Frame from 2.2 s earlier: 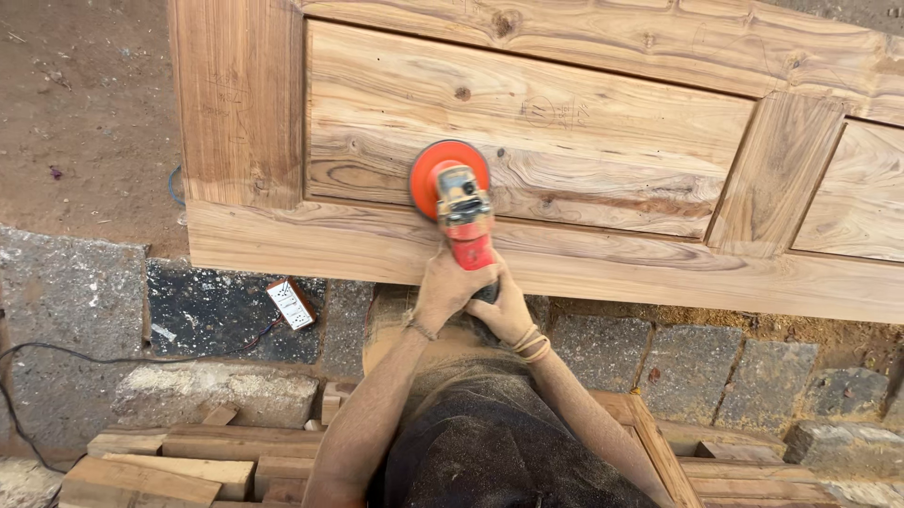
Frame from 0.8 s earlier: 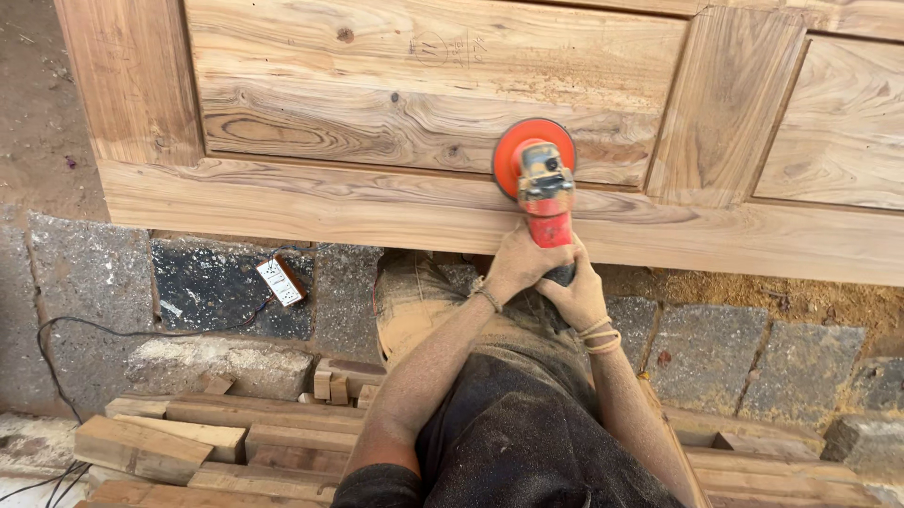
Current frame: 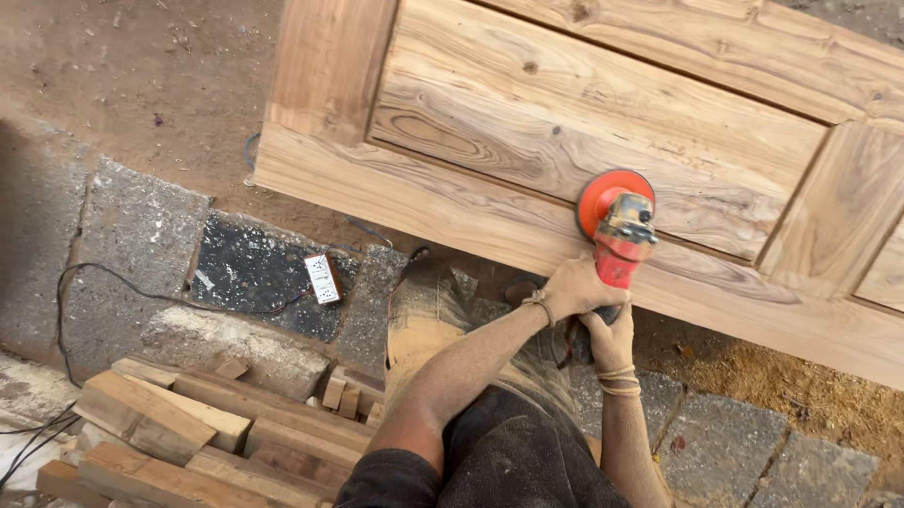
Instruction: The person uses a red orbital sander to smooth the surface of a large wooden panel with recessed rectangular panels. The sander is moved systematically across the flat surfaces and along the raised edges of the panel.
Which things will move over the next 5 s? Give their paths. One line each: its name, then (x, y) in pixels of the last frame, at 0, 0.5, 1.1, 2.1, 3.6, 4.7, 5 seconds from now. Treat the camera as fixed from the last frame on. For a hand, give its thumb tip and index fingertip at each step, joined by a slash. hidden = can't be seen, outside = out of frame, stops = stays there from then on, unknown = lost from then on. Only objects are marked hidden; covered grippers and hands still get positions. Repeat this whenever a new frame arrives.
red orbital sander: (621, 244) (401, 160) (405, 189) (589, 231) (462, 156) (640, 184) (720, 219)
left hand: (630, 297)/(602, 266) (429, 205)/(409, 194) (435, 231)/(424, 224) (621, 277)/(593, 256) (499, 185)/(469, 180) (670, 227)/(648, 225) (746, 267)/(714, 257)
right hand: (583, 309)/(605, 288) (402, 237)/(422, 205) (411, 263)/(428, 230) (587, 305)/(609, 269) (479, 223)/(490, 182) (642, 260)/(659, 227) (701, 293)/(721, 268)

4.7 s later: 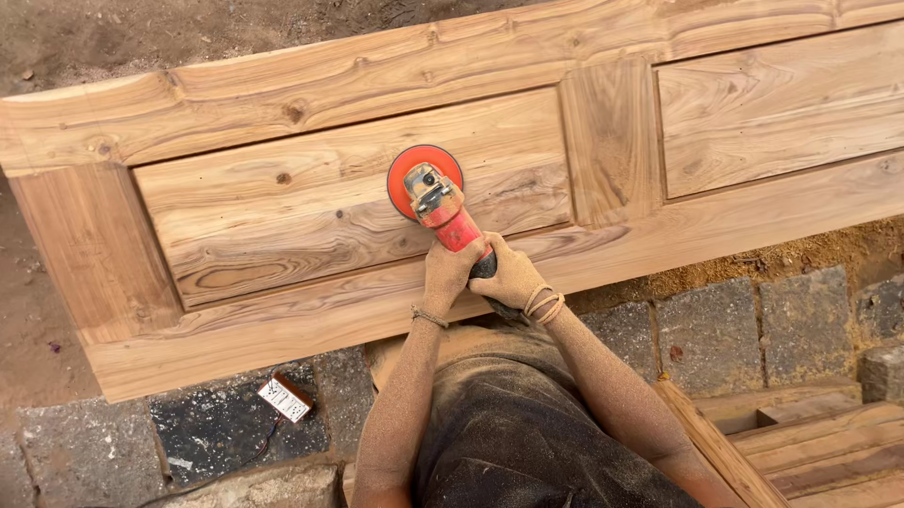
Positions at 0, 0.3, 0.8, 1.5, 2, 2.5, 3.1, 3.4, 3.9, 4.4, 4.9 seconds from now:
red orbital sander: (444, 210) (535, 203) (560, 206) (280, 236) (283, 216) (252, 224) (341, 203) (404, 198) (563, 181) (555, 196) (266, 240)
left hand: (483, 241)/(473, 239) (569, 242)/(548, 237) (584, 248)/(557, 238) (315, 253)/(308, 251) (313, 243)/(314, 234) (287, 241)/(290, 231) (378, 226)/(370, 215) (443, 221)/(436, 215) (591, 218)/(574, 201) (575, 240)/(555, 234) (304, 259)/(298, 248)
right hand: (472, 281)/(482, 238) (547, 277)/(560, 242) (548, 273)/(562, 254) (327, 297)/(331, 245) (315, 286)/(324, 230) (301, 286)/(298, 226) (374, 271)/(379, 206) (435, 268)/(440, 208) (565, 258)/(581, 211) (542, 267)/(554, 240) (302, 303)/(304, 239)

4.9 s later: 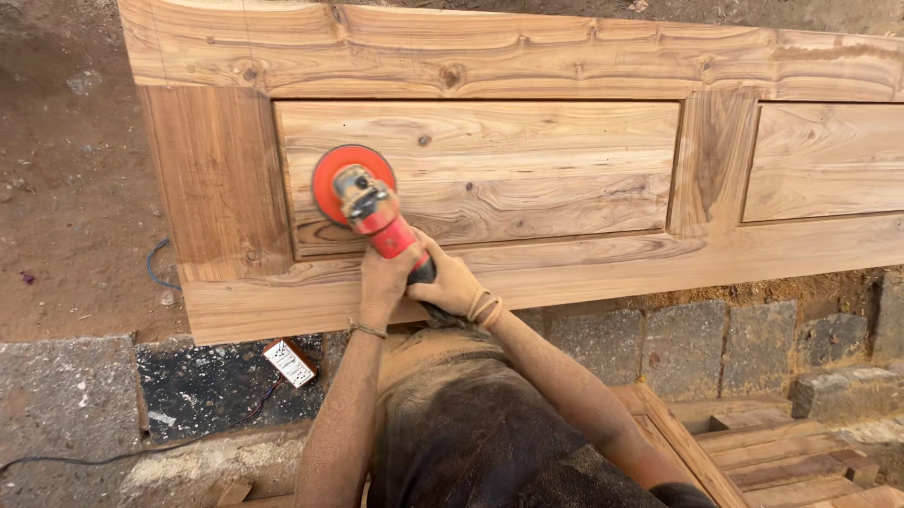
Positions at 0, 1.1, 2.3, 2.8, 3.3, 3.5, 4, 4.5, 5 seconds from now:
red orbital sander: (377, 217) (584, 196) (515, 225) (342, 205) (448, 197) (520, 198) (618, 189) (694, 194) (570, 213)
left hand: (419, 243)/(401, 230) (620, 230)/(595, 224) (546, 259)/(522, 242) (386, 233)/(373, 224) (491, 226)/(472, 219) (560, 229)/(537, 222) (656, 224)/(621, 212) (712, 235)/(668, 218) (602, 254)/(570, 236)
right hand: (410, 287)/(416, 222) (604, 268)/(611, 213) (519, 293)/(528, 251) (378, 277)/(382, 214) (481, 270)/(486, 214) (545, 266)/(551, 213) (632, 258)/(641, 215) (675, 252)/(683, 233) (570, 283)/(577, 259)

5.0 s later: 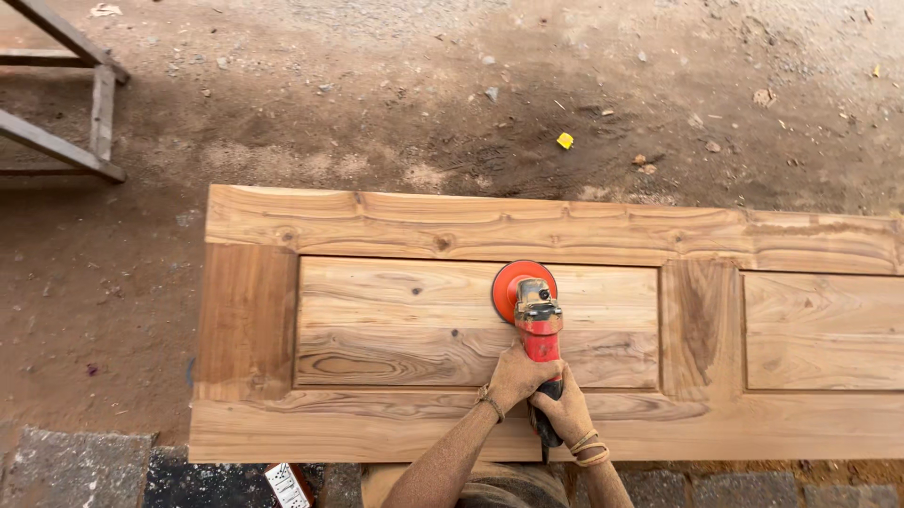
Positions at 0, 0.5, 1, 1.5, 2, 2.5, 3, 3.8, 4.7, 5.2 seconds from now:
red orbital sander: (538, 323) (370, 284) (387, 275) (363, 274) (462, 286) (552, 293) (625, 300) (659, 308) (632, 422) (482, 382)
left hand: (561, 365)/(538, 345) (400, 313)/(390, 306) (411, 309)/(400, 299) (395, 301)/(385, 300) (495, 318)/(479, 310) (584, 328)/(557, 315) (654, 337)/(624, 321) (687, 351)/(647, 331) (656, 470)/(612, 435) (507, 428)/(498, 409)
right hand: (534, 391)/(546, 367) (380, 349)/(395, 313) (388, 346)/(407, 315) (383, 342)/(395, 303) (474, 356)/(488, 317) (562, 361)/(574, 322) (629, 365)/(640, 334) (650, 370)/(659, 352) (607, 483)/(623, 458) (478, 458)/(499, 411)

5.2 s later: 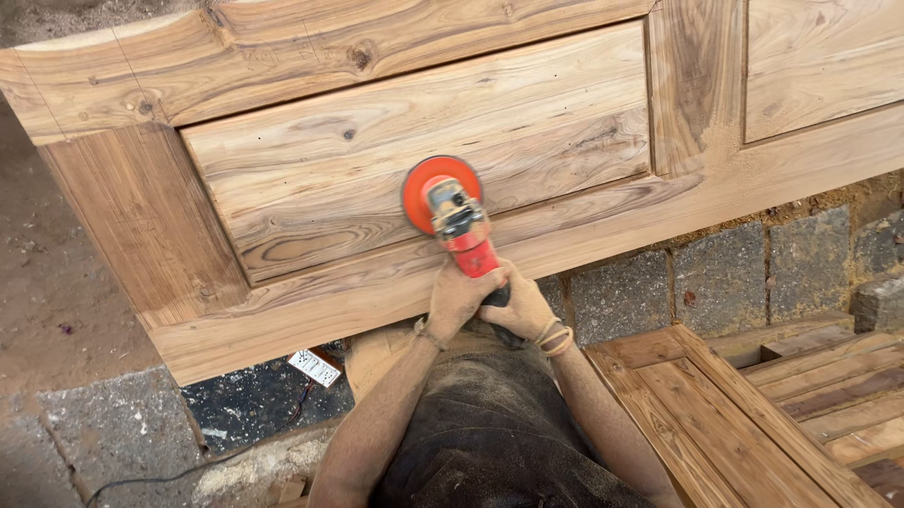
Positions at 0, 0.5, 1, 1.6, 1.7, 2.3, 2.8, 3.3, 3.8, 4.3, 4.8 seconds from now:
red orbital sander: (465, 234) (347, 253) (628, 157) (643, 208) (623, 214) (328, 278) (338, 256) (467, 227) (392, 154) (157, 155) (184, 155)
left hand: (502, 273)/(489, 257) (400, 265)/(394, 259) (667, 199)/(625, 181) (668, 255)/(618, 233) (648, 262)/(599, 242) (384, 300)/(378, 299) (393, 292)/(377, 270) (520, 260)/(475, 238) (446, 194)/(415, 180) (216, 177)/(210, 173) (225, 182)/(225, 182)
right hand: (481, 309)/(491, 258) (408, 314)/(403, 253) (629, 235)/(642, 199) (620, 277)/(634, 253) (602, 285)/(615, 256) (381, 345)/(376, 287) (400, 343)/(394, 265) (513, 309)/(499, 228) (441, 256)/(432, 179) (204, 252)/(189, 166) (221, 250)/(216, 170)

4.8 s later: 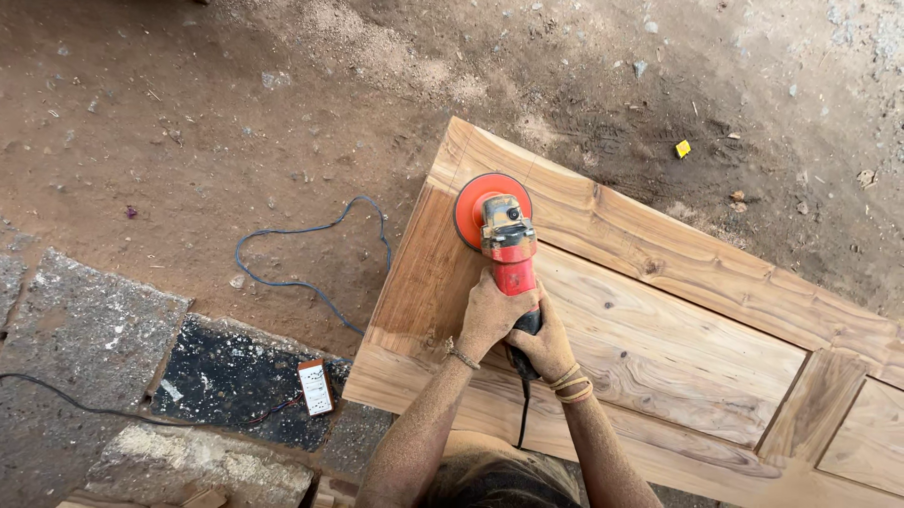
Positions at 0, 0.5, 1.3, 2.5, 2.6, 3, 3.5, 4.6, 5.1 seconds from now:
red orbital sander: (510, 250) (492, 234) (477, 225) (643, 294) (653, 304) (696, 329) (760, 361) (743, 354) (736, 350)
left hand: (539, 293)/(501, 272) (528, 278)/(503, 257) (512, 266)/(491, 247) (664, 338)/(635, 314) (673, 345)/(643, 322) (711, 369)/(681, 344) (769, 403)/(726, 371) (754, 398)/(718, 381) (748, 395)/(708, 368)
right hand: (502, 332)/(524, 274) (499, 319)/(518, 259) (492, 312)/(511, 250) (639, 367)/(660, 323) (650, 375)/(671, 330) (693, 393)/(709, 353) (744, 410)/(750, 392) (722, 406)/(725, 386) (716, 407)/(720, 382)

